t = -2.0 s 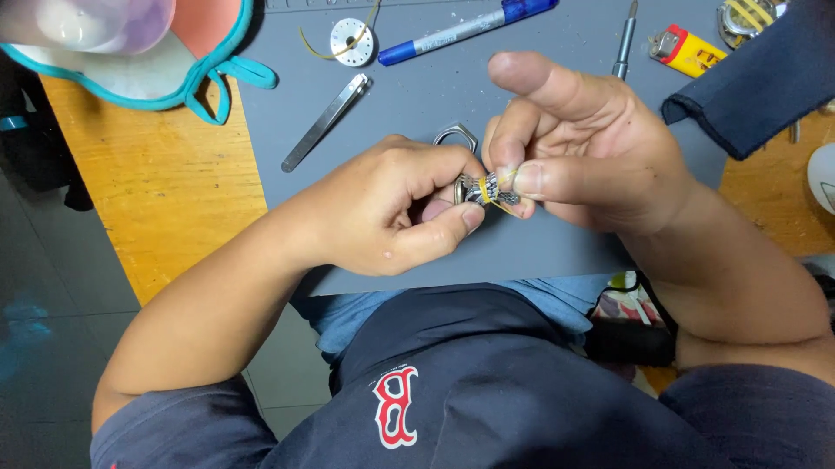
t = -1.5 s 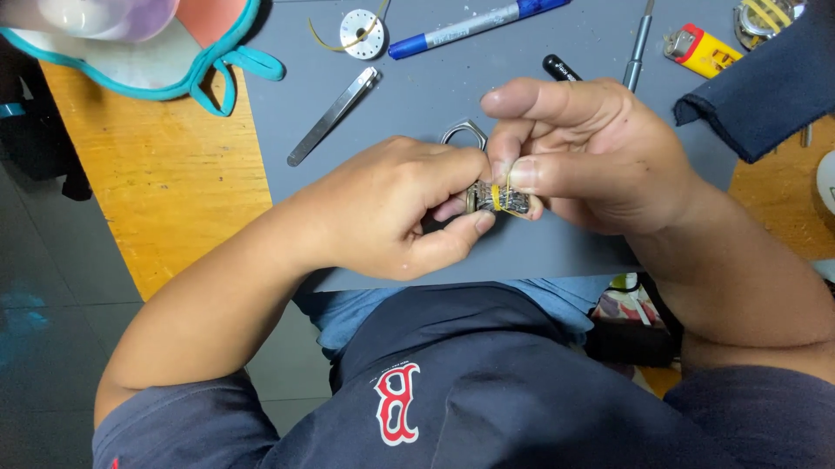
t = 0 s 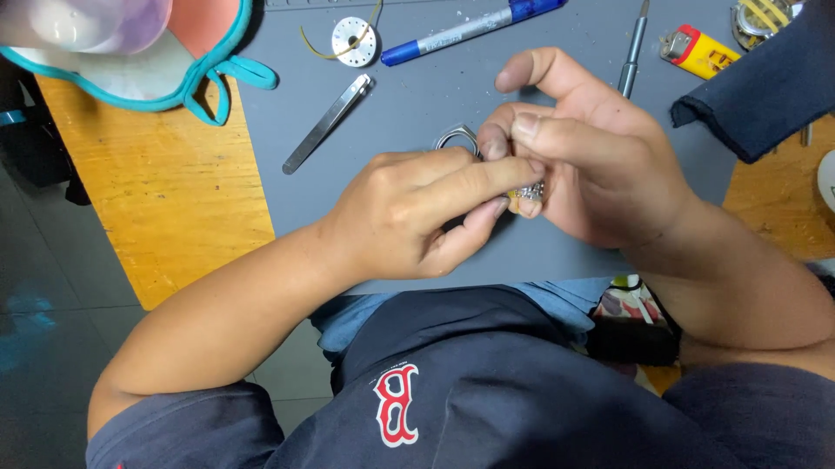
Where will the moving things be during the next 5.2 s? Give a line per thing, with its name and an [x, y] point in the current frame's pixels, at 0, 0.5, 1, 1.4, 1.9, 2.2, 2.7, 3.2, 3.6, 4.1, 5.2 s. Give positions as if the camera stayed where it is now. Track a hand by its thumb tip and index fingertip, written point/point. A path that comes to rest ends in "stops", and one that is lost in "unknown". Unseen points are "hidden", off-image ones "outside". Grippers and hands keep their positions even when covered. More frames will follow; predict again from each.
metal-bracelet wristwatch bound with a yellow band: [524, 193] [506, 174] [494, 164] [500, 170] [487, 144] [496, 146] [496, 130] [377, 25] [440, 86] [450, 92] [467, 120]
gray precision craft knife: [633, 55] [633, 55] [633, 55] [633, 55] [633, 55] [633, 55] [633, 55] [633, 55] [636, 47] [716, 46] [639, 147]
left hand: [491, 193]/[533, 172] [502, 193]/[518, 163] [484, 176]/[489, 141] [494, 189]/[497, 153] [480, 171]/[486, 142] [490, 173]/[489, 151] [498, 171]/[479, 124] [371, 53]/[367, 14] [449, 111]/[431, 70] [457, 120]/[453, 68] [475, 142]/[464, 101]
right hand: [523, 124]/[506, 87] [558, 118]/[519, 57] [521, 175]/[521, 67] [514, 151]/[541, 78] [535, 138]/[554, 58] [505, 143]/[500, 127] [509, 136]/[546, 126] [671, 26]/[681, 37] [639, 71]/[651, 30] outside/[761, 8] [513, 164]/[524, 131]

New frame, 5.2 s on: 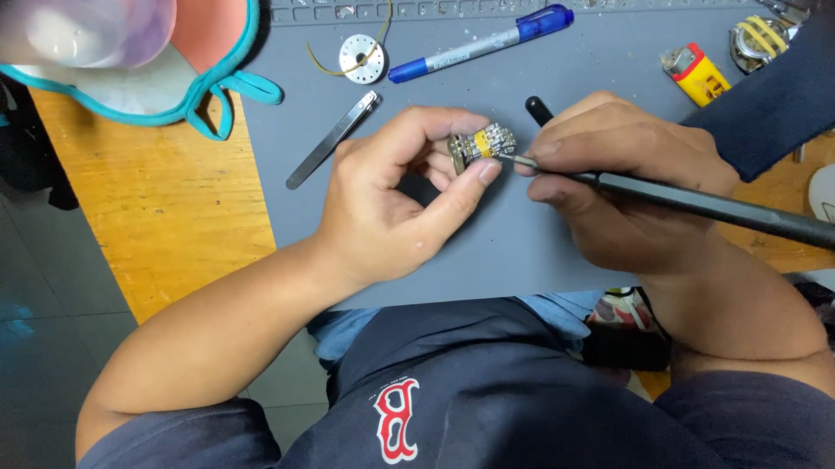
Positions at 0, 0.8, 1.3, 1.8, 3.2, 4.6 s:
metal-bracelet wristwatch bound with a yellow band: [481, 145] [487, 158] [491, 158] [492, 162] [491, 151] [546, 122]
gray precision craft knife: [678, 198] [675, 140] [664, 114] [664, 131] [642, 279] [650, 61]
left hand: [489, 166]/[479, 126] [492, 178]/[491, 142] [496, 177]/[493, 138] [497, 174]/[496, 145] [504, 189]/[488, 141] [507, 195]/[462, 109]
right hand: [529, 190]/[539, 158] [541, 172]/[544, 152] [556, 156]/[548, 142] [551, 169]/[548, 153] [517, 202]/[527, 184] [546, 131]/[546, 95]

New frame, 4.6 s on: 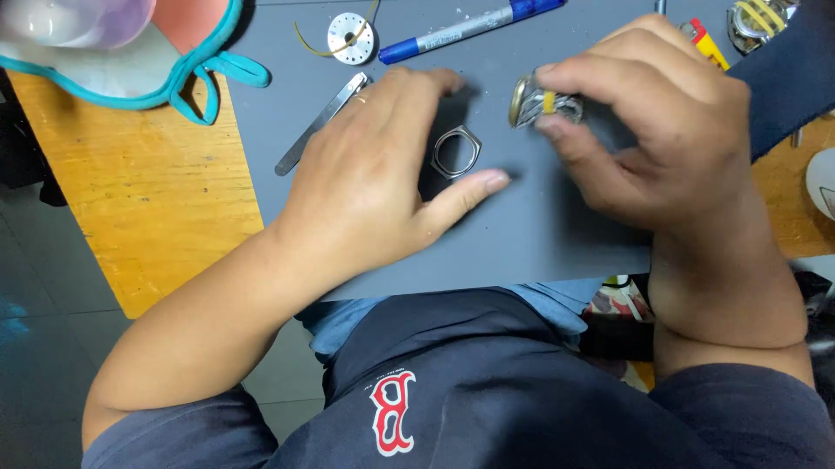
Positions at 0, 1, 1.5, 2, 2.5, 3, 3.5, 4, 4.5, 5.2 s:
metal-bracelet wristwatch bound with a yellow band: [544, 103] [501, 133] [494, 169] [497, 197] [497, 145] [566, 97] [552, 113] [489, 120] [485, 114] [494, 126]
hexagonal steel ring: [455, 152] [487, 134] [487, 170] [496, 196] [491, 141] [453, 114] [475, 108] [466, 106] [474, 111] [491, 121]
left hand: [504, 180]/[458, 91] [500, 179]/[476, 90] [506, 211]/[467, 134] [519, 236]/[474, 157] [495, 191]/[489, 116] [481, 149]/[442, 107] [454, 113]/[489, 103] [464, 132]/[488, 62] [462, 141]/[486, 55] [482, 150]/[502, 75]
right hand: [544, 112]/[544, 76] [520, 163]/[538, 114] [514, 180]/[523, 131] [514, 194]/[519, 148] [508, 174]/[539, 136] [575, 104]/[559, 41] [542, 139]/[547, 63] [481, 137]/[497, 80] [481, 124]/[497, 74] [500, 142]/[499, 80]

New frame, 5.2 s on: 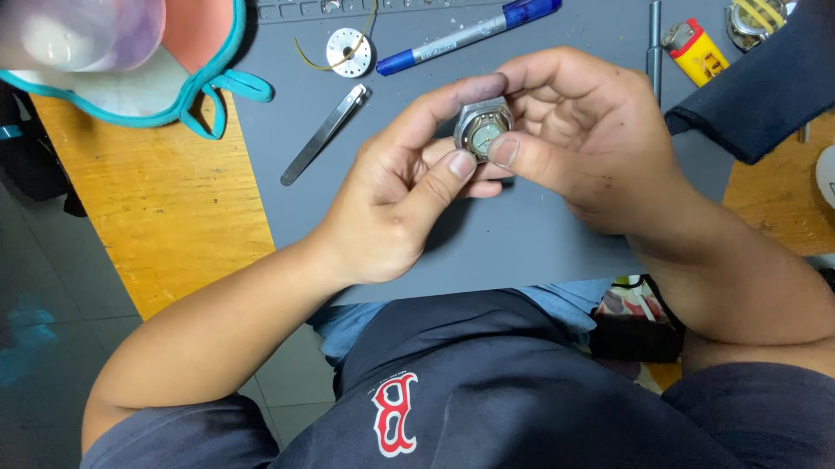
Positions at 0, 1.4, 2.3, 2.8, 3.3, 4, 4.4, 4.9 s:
metal-bracelet wristwatch bound with a yellow band: [487, 134] [479, 130] [470, 148] [476, 175] [476, 178] [483, 162] [468, 145] [471, 143]
hexagonal steel ring: [483, 129] [476, 122] [471, 145] [476, 171] [477, 174] [484, 158] [467, 140] [470, 139]
left hand: [474, 158]/[493, 84] [463, 156]/[469, 97] [495, 190]/[483, 101] [507, 216]/[478, 129] [505, 220]/[477, 141] [480, 194]/[489, 121] [473, 162]/[475, 108] [472, 161]/[473, 105]
right hand: [493, 149]/[490, 89] [480, 151]/[501, 101] [502, 149]/[476, 117] [495, 159]/[457, 140] [499, 159]/[467, 134] [504, 147]/[478, 124] [506, 133]/[497, 53] [491, 157]/[508, 100]

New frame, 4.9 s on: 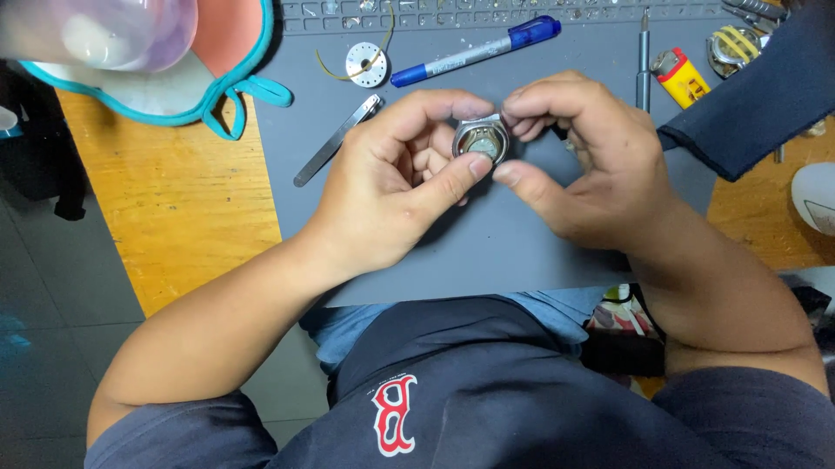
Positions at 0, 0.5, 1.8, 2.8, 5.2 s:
metal-bracelet wristwatch bound with a yellow band: [481, 145] [486, 151] [491, 129] [488, 131] [450, 105]
hexagonal steel ring: [480, 141] [484, 147] [495, 142] [490, 143] [454, 102]
left hand: [482, 162]/[484, 110] [485, 171]/[494, 122] [490, 164]/[475, 134] [493, 165]/[491, 130] [446, 126]/[450, 69]
right hand: [497, 160]/[515, 107] [502, 152]/[502, 123] [510, 154]/[526, 116] [505, 157]/[524, 121] unknown

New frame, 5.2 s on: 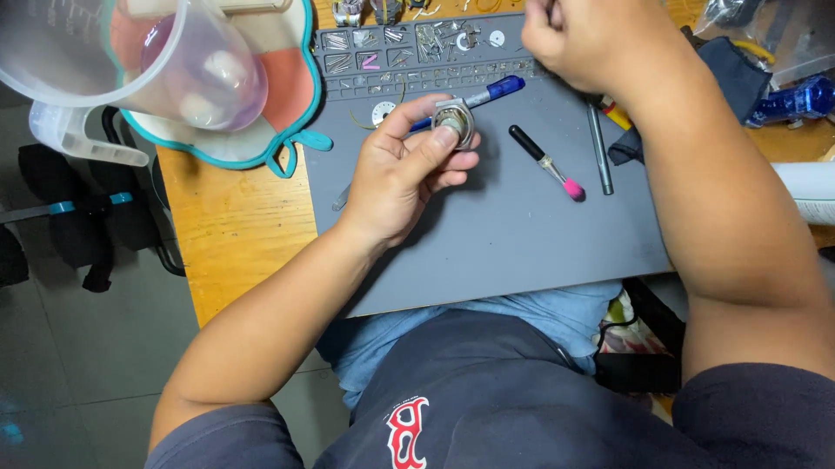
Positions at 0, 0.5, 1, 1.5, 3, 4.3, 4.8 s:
metal-bracelet wristwatch bound with a yellow band: [450, 125] [452, 122] [454, 128] [462, 137] [474, 145] [484, 176] [474, 147]
hexagonal steel ring: [453, 122] [453, 119] [453, 125] [462, 133] [472, 143] [481, 175] [474, 145]
yellow rubber band: hidden hidden hidden [492, 100] [509, 94] [494, 168] [480, 169]
left hand: [449, 137]/[448, 104] [448, 131]/[447, 101] [456, 138]/[448, 111] [464, 144]/[463, 120] [476, 154]/[473, 127] [492, 187]/[503, 165] [470, 157]/[476, 127]

